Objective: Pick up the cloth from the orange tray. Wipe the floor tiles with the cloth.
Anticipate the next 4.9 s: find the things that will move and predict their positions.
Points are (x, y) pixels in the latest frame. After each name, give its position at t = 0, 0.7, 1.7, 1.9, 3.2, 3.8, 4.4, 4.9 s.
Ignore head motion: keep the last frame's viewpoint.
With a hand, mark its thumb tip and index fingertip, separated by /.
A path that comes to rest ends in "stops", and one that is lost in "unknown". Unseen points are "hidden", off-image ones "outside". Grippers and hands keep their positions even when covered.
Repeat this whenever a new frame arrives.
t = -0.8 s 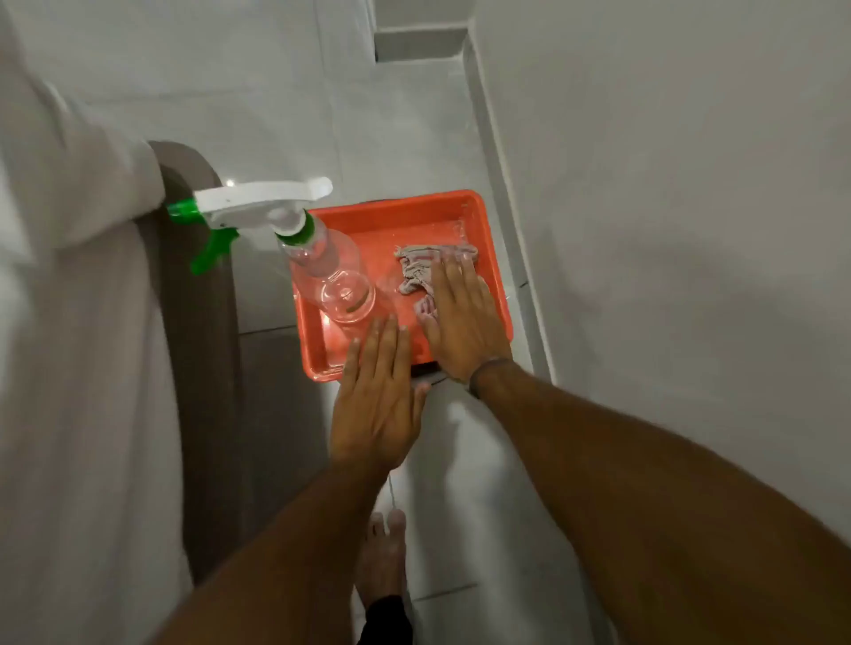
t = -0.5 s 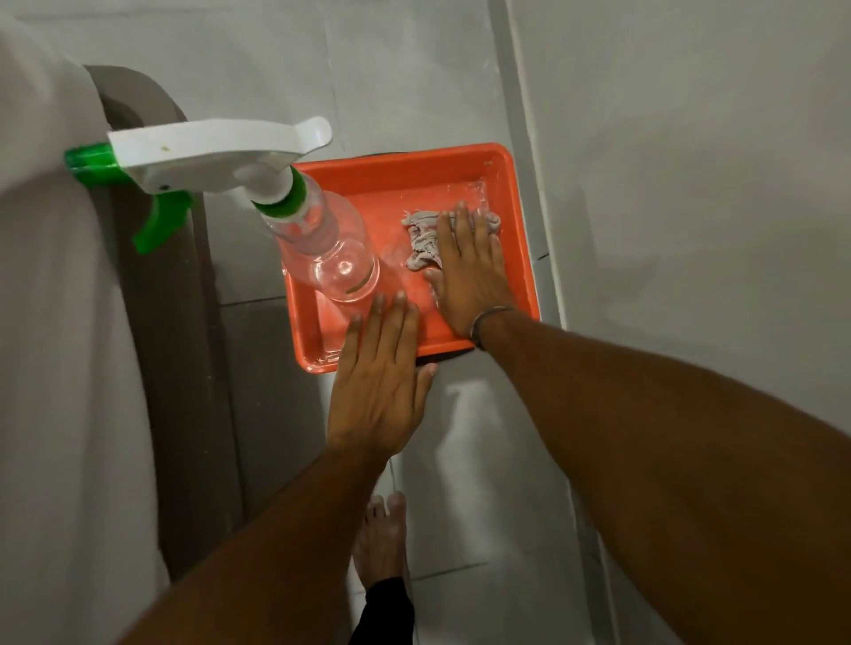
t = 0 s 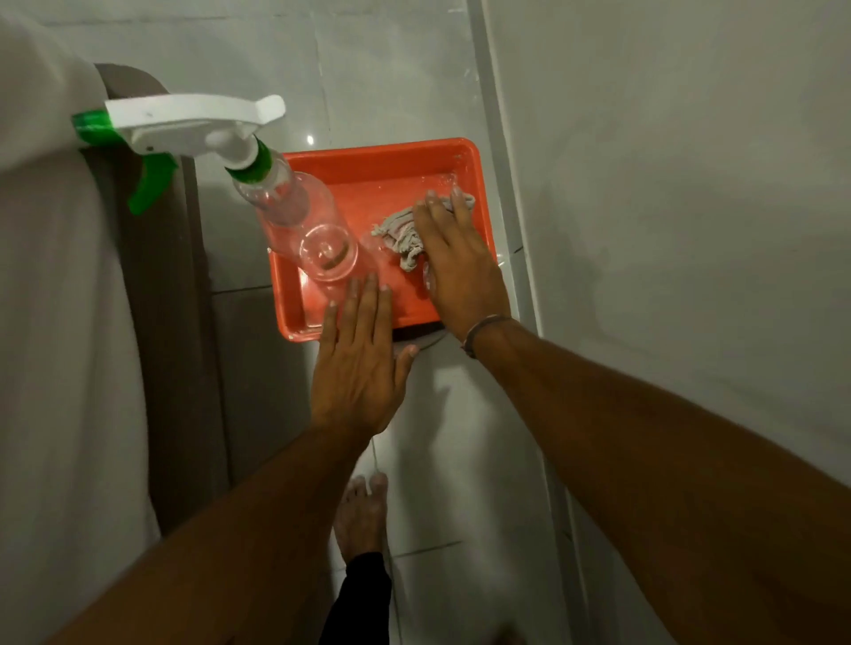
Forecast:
small white and red cloth: (418, 229) (501, 505) (507, 414) (509, 413) (521, 480) (527, 516) (513, 429) (533, 562)
left hand: (408, 341)/(374, 287) (484, 559)/(450, 499) (450, 492)/(437, 455) stops
right hand: (428, 255)/(427, 203) (504, 522)/(511, 480) (503, 432)/(518, 406) (505, 432)/(520, 406) (517, 495)/(532, 469) (526, 532)/(539, 507) (507, 448)/(526, 423) (530, 578)/(542, 550)

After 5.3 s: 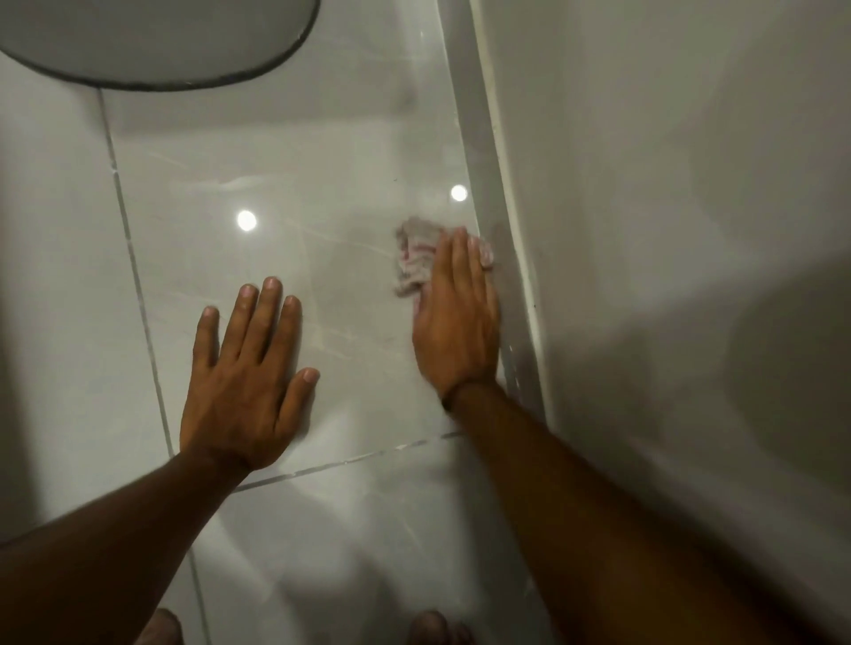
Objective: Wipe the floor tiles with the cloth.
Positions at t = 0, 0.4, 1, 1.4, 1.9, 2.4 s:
small white and red cloth: (433, 257) (439, 300) (420, 191) (467, 418) (459, 391) (501, 432)
left hand: (304, 364)/(281, 295) (303, 366)/(279, 297) (306, 365)/(282, 296) (305, 366)/(281, 296) (304, 363)/(282, 296) (227, 501)/(176, 358)
right hand: (423, 280)/(451, 230) (438, 346)/(466, 297) (417, 241)/(446, 192) (450, 442)/(478, 394) (468, 416)/(476, 372) (528, 504)/(527, 427)

